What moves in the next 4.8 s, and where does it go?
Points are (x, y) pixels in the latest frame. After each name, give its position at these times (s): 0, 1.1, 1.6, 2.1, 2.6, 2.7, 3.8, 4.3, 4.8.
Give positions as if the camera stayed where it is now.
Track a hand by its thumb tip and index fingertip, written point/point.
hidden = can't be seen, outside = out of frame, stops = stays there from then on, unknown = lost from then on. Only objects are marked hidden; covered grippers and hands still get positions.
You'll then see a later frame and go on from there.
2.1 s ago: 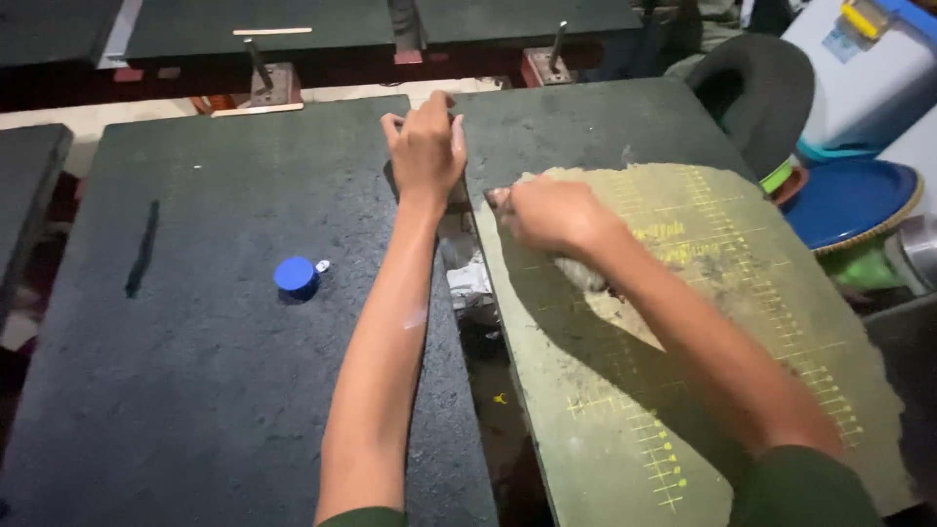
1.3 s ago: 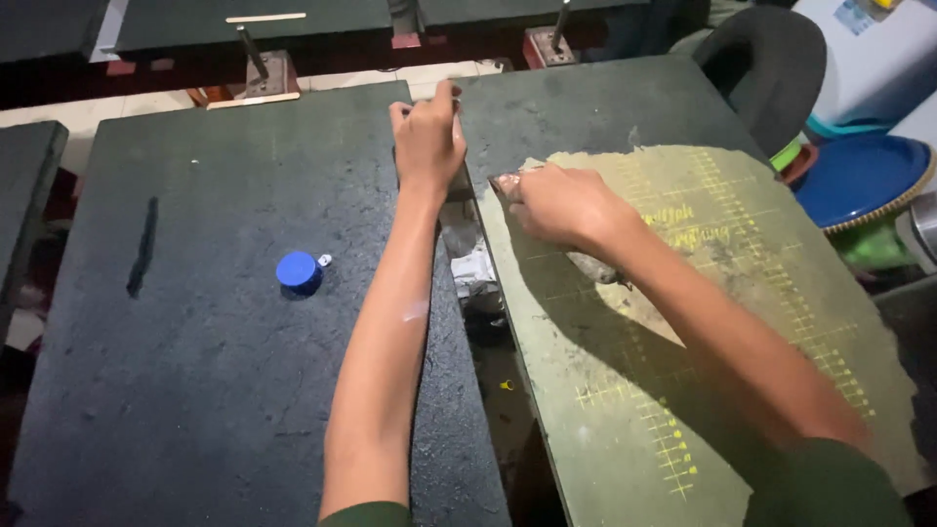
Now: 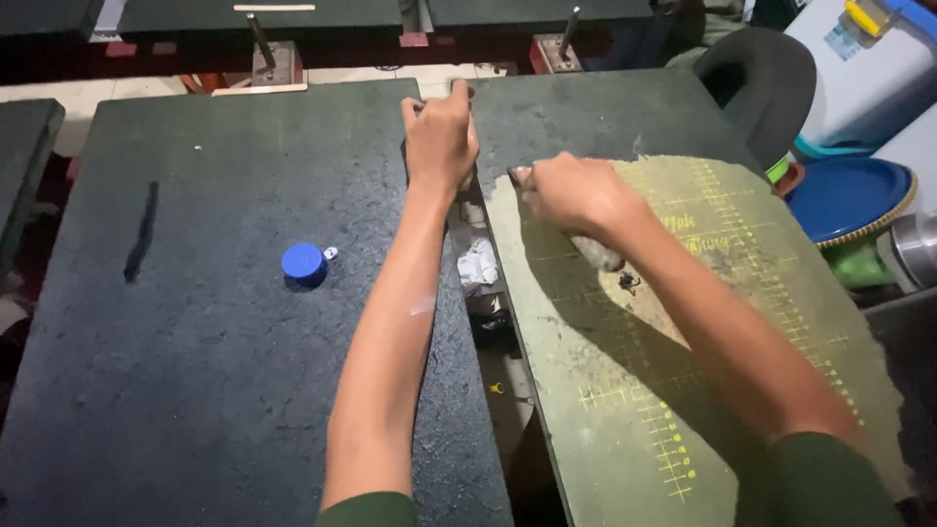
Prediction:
metal scraper with pale handle: (559, 217) (577, 215) (574, 206) (576, 210) (698, 221) (750, 248) (700, 240) (694, 237) (693, 233)
left hand: (457, 117)/(466, 102) (486, 120)/(476, 122) (498, 112)/(474, 129) (483, 140)/(490, 117) (526, 152)/(506, 146) (539, 169)/(507, 151) (537, 150)/(507, 148) (542, 176)/(528, 157) (531, 170)/(522, 156)
right hand: (531, 186)/(545, 204) (546, 200)/(537, 192) (545, 197)/(552, 202) (539, 204)/(548, 201) (644, 214)/(616, 181) (707, 236)/(681, 196) (668, 249)/(671, 205) stops

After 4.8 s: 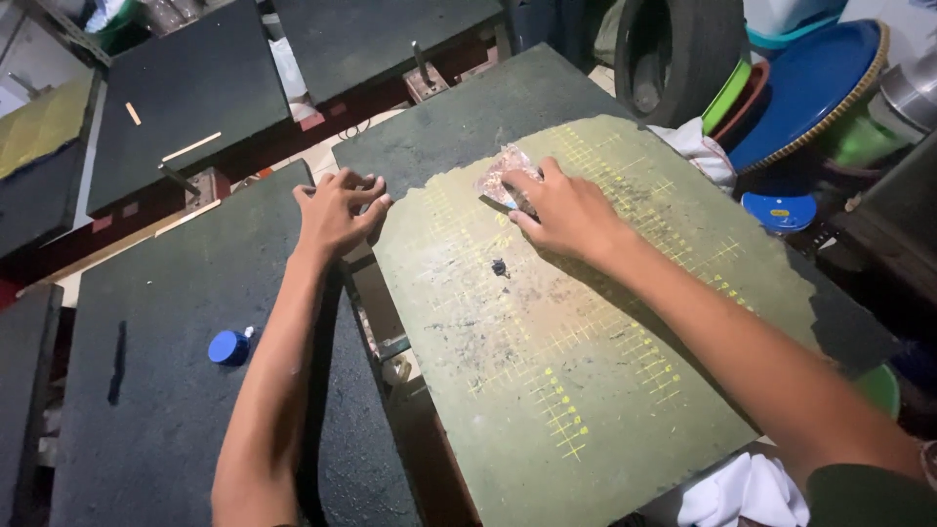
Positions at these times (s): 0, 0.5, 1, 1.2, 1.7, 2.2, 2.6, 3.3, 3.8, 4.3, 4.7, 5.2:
left hand: (388, 199)/(386, 189) (382, 207)/(374, 178) (380, 212)/(375, 170) (378, 211)/(378, 173) (373, 210)/(376, 171) (366, 207)/(365, 199) (368, 219)/(370, 215) (356, 227)/(366, 199) (348, 214)/(353, 201) (366, 232)/(366, 209) (374, 232)/(366, 201) (375, 243)/(364, 203)

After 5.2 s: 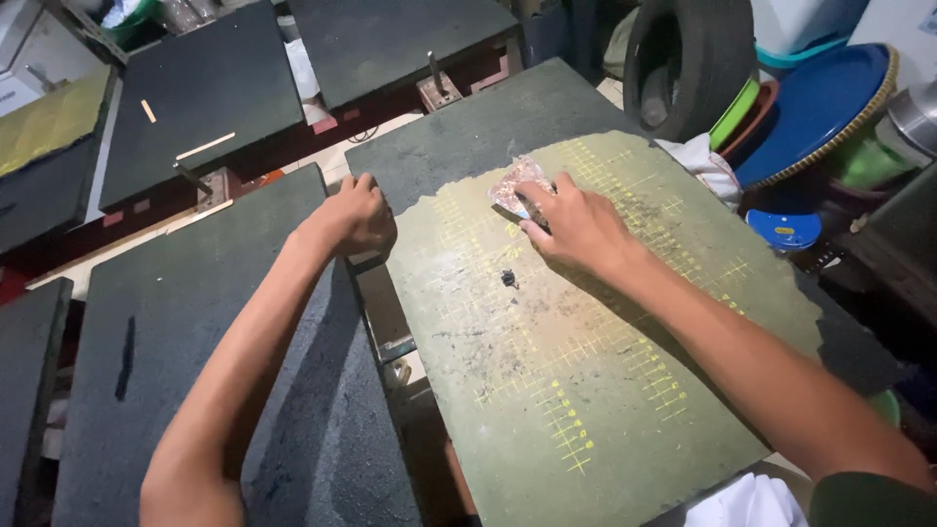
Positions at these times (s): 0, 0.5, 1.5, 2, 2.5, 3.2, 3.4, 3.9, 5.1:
left hand: (385, 247)/(376, 207) (365, 216)/(368, 205) (373, 237)/(371, 209) (371, 221)/(375, 202) (378, 218)/(387, 215) (383, 235)/(379, 209) (385, 237)/(379, 208) (397, 154)/(389, 151) (447, 246)/(428, 219)

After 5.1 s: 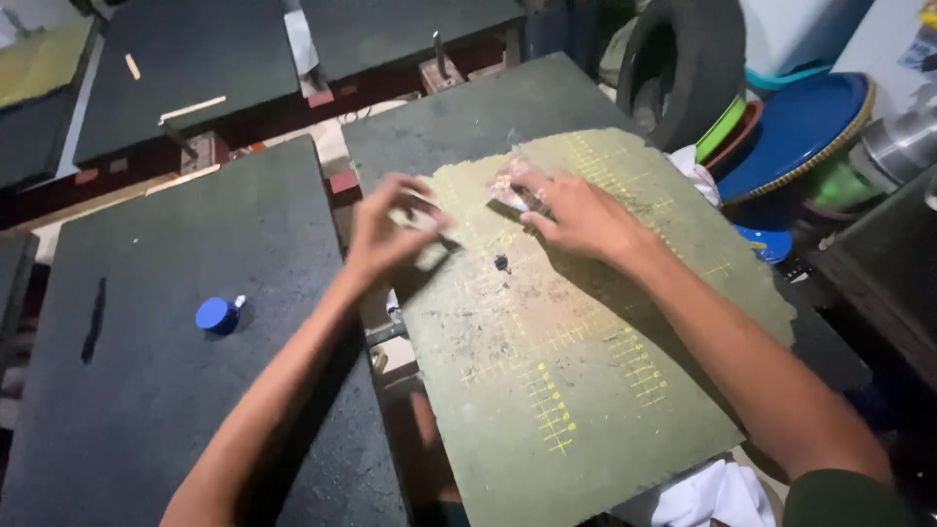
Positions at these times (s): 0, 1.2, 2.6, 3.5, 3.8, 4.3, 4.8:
metal scraper with pale handle: (545, 199) (561, 241) (556, 244) (554, 238) (551, 236) (569, 226) (563, 223)
left hand: (449, 219)/(432, 190) (486, 263)/(478, 229) (478, 266)/(491, 233) (482, 253)/(487, 246) (487, 246)/(479, 243) (478, 248)/(481, 243) (470, 259)/(482, 248)
right hand: (526, 219)/(516, 182) (546, 262)/(537, 249) (546, 260)/(532, 255) (541, 246)/(519, 237) (537, 248)/(516, 237) (552, 237)/(540, 191) (542, 232)/(530, 198)

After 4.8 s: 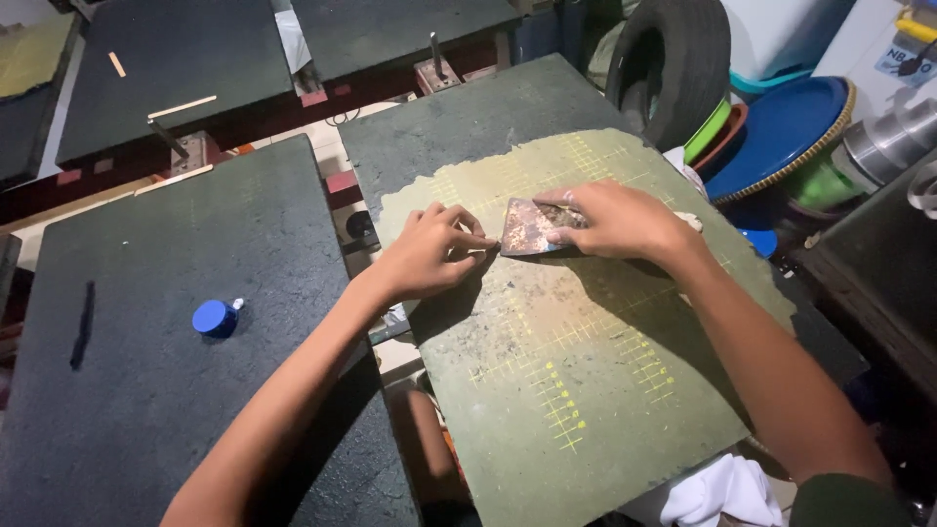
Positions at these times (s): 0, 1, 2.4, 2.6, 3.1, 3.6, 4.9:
metal scraper with pale handle: (571, 225) (555, 231) (539, 231) (550, 231) (548, 234) (542, 233) (599, 183)
left hand: (479, 262)/(489, 251) (457, 260)/(471, 239) (438, 243)/(468, 230) (438, 244)/(466, 229) (442, 245)/(466, 226) (446, 245)/(465, 220) (476, 262)/(504, 238)
right hand: (551, 235)/(537, 200) (539, 249)/(542, 231) (530, 247)/(517, 214) (541, 240)/(526, 213) (535, 241)/(522, 220) (531, 242)/(514, 217) (571, 210)/(583, 156)

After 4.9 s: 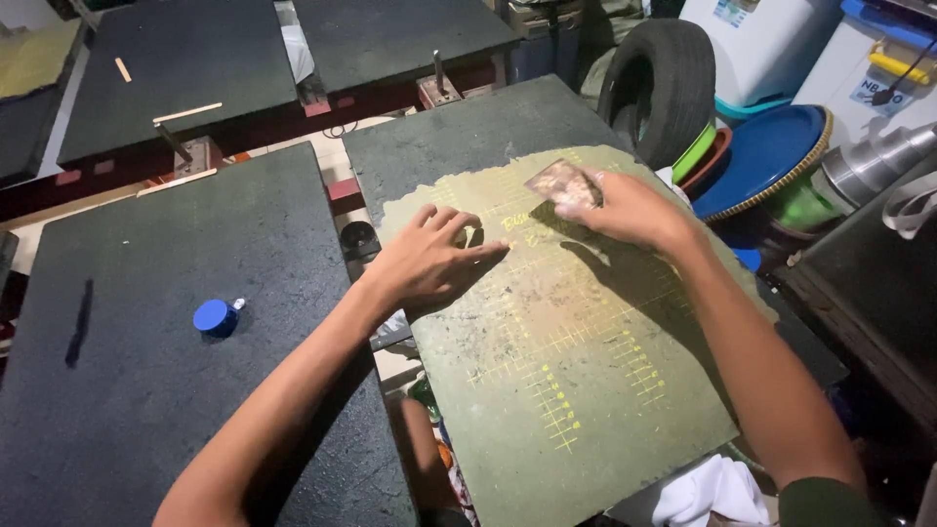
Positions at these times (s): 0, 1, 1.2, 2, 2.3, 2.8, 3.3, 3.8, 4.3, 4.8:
metal scraper with pale handle: (591, 195) (574, 134) (562, 133) (553, 157) (554, 172) (566, 169) (566, 162) (559, 159) (572, 160) (550, 168)
left hand: (473, 268)/(500, 245) (457, 234)/(462, 201) (449, 227)/(455, 212) (450, 230)/(453, 227) (445, 228)/(451, 222) (441, 227)/(447, 212) (438, 230)/(445, 205) (439, 229)/(446, 202) (433, 227)/(442, 202) (431, 228)/(440, 201)
right hand: (566, 219)/(577, 169) (498, 165)/(544, 161) (517, 147)/(533, 158) (501, 164)/(524, 176) (502, 171)/(521, 182) (505, 173)/(528, 177) (508, 169)/(531, 178) (504, 171)/(525, 179) (507, 168)/(529, 177) (502, 162)/(521, 171)

